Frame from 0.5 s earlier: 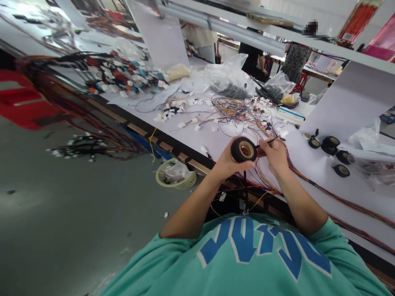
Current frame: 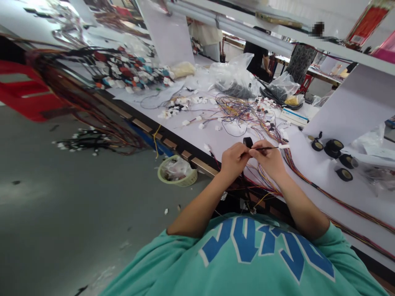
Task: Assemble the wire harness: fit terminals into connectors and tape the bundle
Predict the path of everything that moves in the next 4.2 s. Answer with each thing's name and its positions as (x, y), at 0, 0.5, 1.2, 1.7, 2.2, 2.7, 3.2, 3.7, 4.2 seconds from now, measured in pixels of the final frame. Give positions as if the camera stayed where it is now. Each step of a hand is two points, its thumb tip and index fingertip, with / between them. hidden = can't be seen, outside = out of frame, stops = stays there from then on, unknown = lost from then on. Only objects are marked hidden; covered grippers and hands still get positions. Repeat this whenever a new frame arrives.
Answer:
black tape roll: (248, 144) (237, 140) (252, 158) (235, 141) (247, 142) (246, 150) (237, 142) (246, 167) (242, 164)
multicolored wire harness with white connectors: (254, 150) (250, 152) (250, 149) (249, 150) (249, 152) (247, 153) (249, 152) (251, 151) (244, 149)
left hand: (252, 151)/(248, 157) (244, 142)/(242, 142) (247, 151)/(247, 154) (245, 144)/(238, 141) (248, 158)/(246, 155) (246, 153)/(247, 155) (245, 150)/(236, 135) (246, 155)/(243, 150) (245, 151)/(242, 153)
right hand: (250, 148)/(254, 152) (247, 145)/(253, 149) (247, 146)/(249, 149) (247, 148)/(250, 151) (246, 147)/(251, 152) (244, 152)/(246, 153) (248, 147)/(252, 152) (249, 146)/(252, 149) (244, 155)/(244, 155)

